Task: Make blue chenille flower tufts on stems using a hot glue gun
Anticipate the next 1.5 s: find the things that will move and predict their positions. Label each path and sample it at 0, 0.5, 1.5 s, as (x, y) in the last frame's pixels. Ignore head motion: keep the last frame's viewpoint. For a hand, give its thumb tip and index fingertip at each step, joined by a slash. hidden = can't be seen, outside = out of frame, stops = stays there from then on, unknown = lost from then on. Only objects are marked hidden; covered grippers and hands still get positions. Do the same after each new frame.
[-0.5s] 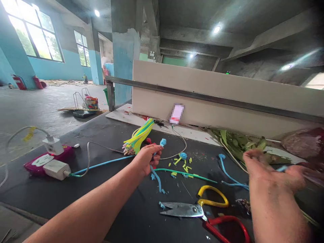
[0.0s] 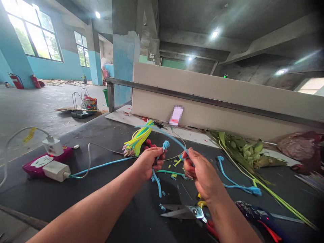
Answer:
blue chenille tuft with tail: (158, 158) (154, 161) (158, 187)
blue chenille stem: (181, 144) (184, 145) (174, 155)
left hand: (165, 150)/(165, 153) (165, 157)/(159, 159) (184, 169)/(182, 173)
right hand: (188, 149)/(182, 158) (182, 157)/(181, 158) (183, 198)/(180, 198)

